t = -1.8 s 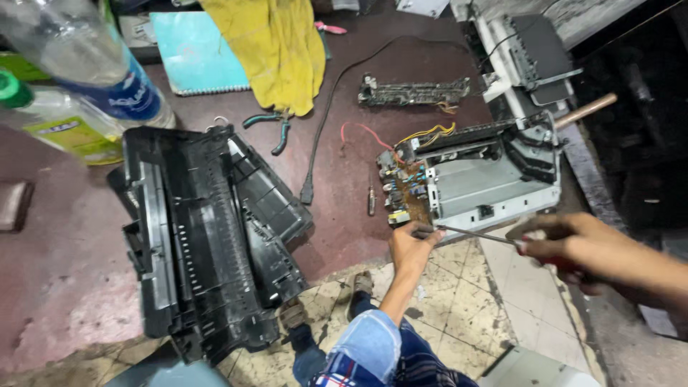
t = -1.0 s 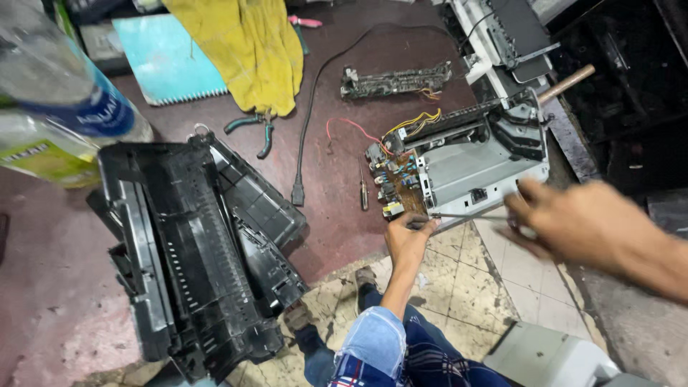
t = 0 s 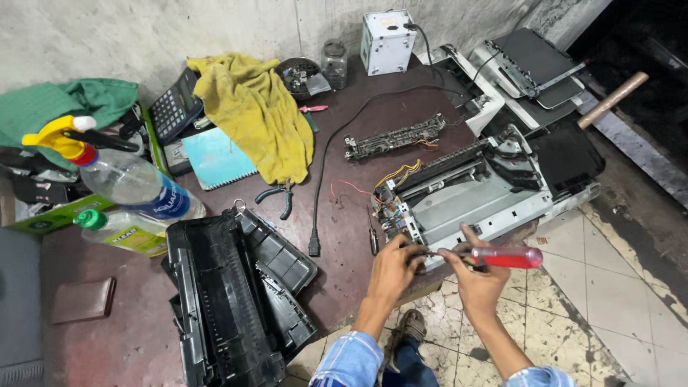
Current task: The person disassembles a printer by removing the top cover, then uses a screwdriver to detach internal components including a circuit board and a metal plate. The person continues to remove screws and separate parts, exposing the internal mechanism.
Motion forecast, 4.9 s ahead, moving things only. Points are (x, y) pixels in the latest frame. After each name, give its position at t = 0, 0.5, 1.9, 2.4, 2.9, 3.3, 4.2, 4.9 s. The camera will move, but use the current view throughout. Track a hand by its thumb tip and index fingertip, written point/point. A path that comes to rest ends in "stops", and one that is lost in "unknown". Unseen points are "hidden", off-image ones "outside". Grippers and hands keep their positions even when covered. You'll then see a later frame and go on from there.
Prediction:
red-handled screwdriver: (484, 256) (486, 237) hidden (477, 243) (558, 262) (641, 295) (562, 236) (549, 221)
open printer chassis: (464, 196) (465, 193) (407, 197) (462, 197) (458, 200) (454, 203) (439, 211) (458, 200)
left hand: (424, 259)/(426, 248) (423, 252)/(425, 243) (397, 243)/(411, 226) (423, 263)/(425, 251) (427, 262)/(425, 253) (422, 259)/(411, 254) (354, 268)/(338, 270) (451, 264)/(457, 225)
right hand: (447, 251)/(457, 235) (453, 237)/(456, 220) (418, 245)/(415, 238) (443, 251)/(448, 236) (514, 265)/(526, 243) (594, 288)/(611, 276) (545, 239)/(543, 234) (550, 209)/(550, 194)

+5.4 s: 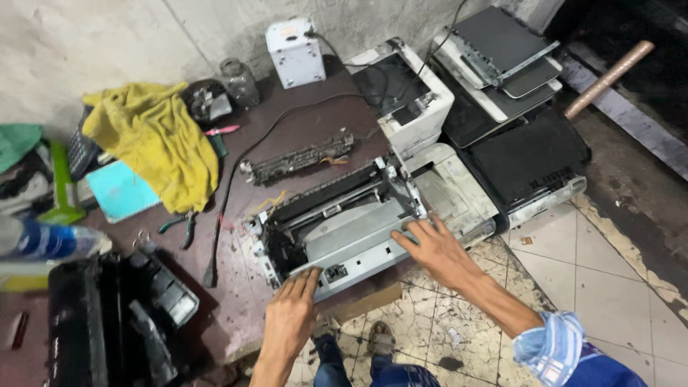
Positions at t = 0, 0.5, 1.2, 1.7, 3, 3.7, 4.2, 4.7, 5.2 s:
open printer chassis: (339, 228) (348, 222) (348, 222) (348, 222) (352, 220) (356, 221) (358, 226) (354, 224) (350, 223)
grey metal cover plate: (360, 261) (376, 299) (211, 282) (235, 271) stops
left hand: (311, 308)/(315, 268) (321, 341)/(326, 331) (229, 320)/(226, 317) (239, 308)/(226, 307) (361, 282)/(325, 238) (361, 285)/(320, 245) (355, 292)/(321, 243) (351, 286)/(322, 251) (350, 286)/(323, 247)
right hand: (426, 253)/(395, 233) (443, 306)/(434, 300) (435, 241)/(441, 220) (444, 240)/(448, 224) (385, 254)/(383, 247) (388, 256)/(381, 246) (376, 263)/(366, 237) (374, 278)/(344, 249) (458, 222)/(450, 208)

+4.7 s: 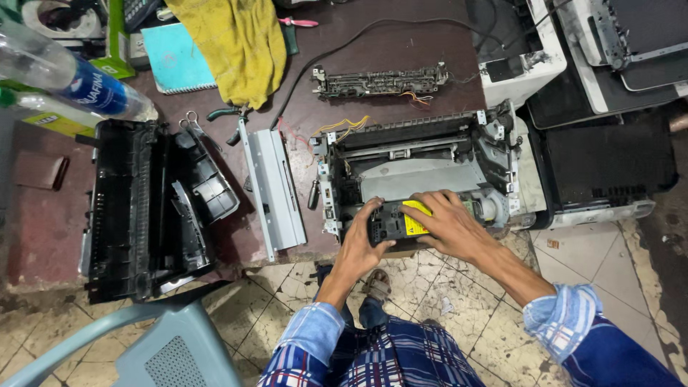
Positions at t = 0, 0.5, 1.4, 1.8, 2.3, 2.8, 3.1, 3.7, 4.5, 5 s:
red-handled screwdriver: (487, 235) (487, 235) (641, 209) (446, 176) (382, 241) (388, 232) (384, 233) (365, 251) (395, 228) (405, 223)
right hand: (422, 245)/(402, 206) (524, 213)/(521, 195) (651, 204)/(654, 188) (482, 160)/(499, 143) (415, 241)/(439, 227) (409, 237)/(428, 223) (403, 239)/(419, 225) (394, 237)/(385, 252) (423, 251)/(410, 237) (393, 256)/(396, 243)

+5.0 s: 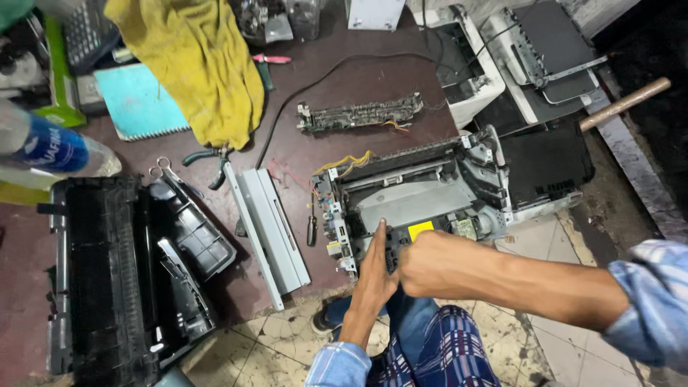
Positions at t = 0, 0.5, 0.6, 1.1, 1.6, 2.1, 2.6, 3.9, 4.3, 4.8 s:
red-handled screwdriver: (452, 259) (458, 255) (459, 255) (435, 267) (409, 293) (432, 277) hidden (476, 271) (461, 272) (455, 272)
left hand: (404, 265)/(379, 218) (396, 271)/(387, 216) (403, 270)/(381, 219) (410, 269)/(388, 220) (401, 267)/(385, 223) (408, 269)/(383, 221) (398, 265)/(378, 225) (403, 273)/(395, 230) stops
right hand: (422, 285)/(422, 272) (438, 246)/(423, 255) (463, 225)/(446, 256) (470, 240)/(445, 255) (434, 274)/(423, 277) (439, 278)/(431, 267) (406, 281)/(408, 273) (433, 270)/(434, 267) (421, 281)/(420, 274) (437, 274)/(421, 263)

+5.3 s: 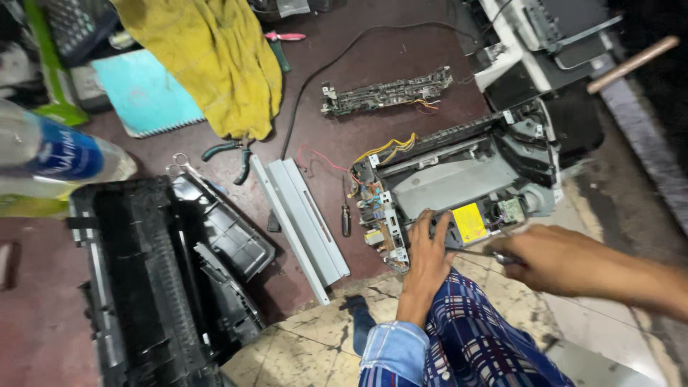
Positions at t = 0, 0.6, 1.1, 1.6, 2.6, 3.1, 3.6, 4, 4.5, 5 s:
red-handled screwdriver: (500, 257) (573, 170) (469, 134) stops
open printer chassis: (454, 186) (461, 179) (421, 202) (412, 198) (492, 203) (480, 202) (492, 202) (481, 199) (481, 201) (473, 200)
left hand: (454, 255)/(448, 214) (444, 265)/(446, 235) (320, 226)/(305, 209) (320, 227)/(310, 217) (467, 263)/(486, 215) (460, 260)/(473, 209) (471, 262)/(485, 211) (475, 250)/(493, 199) (473, 247)/(494, 198) (471, 247)/(479, 206)
right hand: (509, 276)/(489, 250) (574, 189)/(573, 176) (491, 171)/(487, 156) (544, 176)/(546, 167) (410, 273)/(404, 265) (404, 266)/(393, 263) (422, 267)/(415, 259) (422, 257)/(414, 248) (423, 259)/(417, 254) (433, 258)/(425, 250)

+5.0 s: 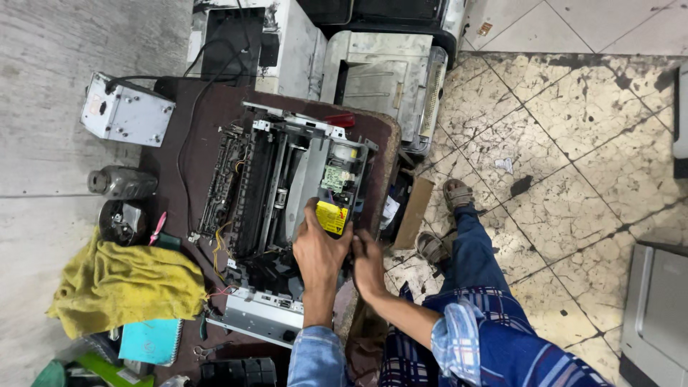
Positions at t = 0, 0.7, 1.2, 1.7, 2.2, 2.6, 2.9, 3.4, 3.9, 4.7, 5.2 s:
open printer chassis: (301, 201) (301, 198) (267, 222) (289, 220) (296, 217) (295, 214) (295, 215) (292, 213) (285, 211) (286, 209) (289, 206)
left hand: (350, 223)/(311, 198) (354, 225)/(317, 207) (323, 266)/(275, 247) (268, 290)/(237, 311) (287, 292)/(260, 304) (288, 291)/(264, 301) (288, 293)/(262, 304) (288, 295)/(264, 304) (266, 287)/(239, 297) (304, 240)/(302, 228) (305, 242)/(301, 230)
right hand: (357, 239)/(352, 235) (397, 152)/(399, 146) (291, 199)/(282, 194) (317, 223)/(319, 226) (330, 223)/(330, 234) (335, 229)/(330, 239) (337, 231)/(335, 236) (353, 224)/(334, 235) (288, 213)/(295, 216) (268, 118)/(267, 102) (275, 118)/(277, 102)

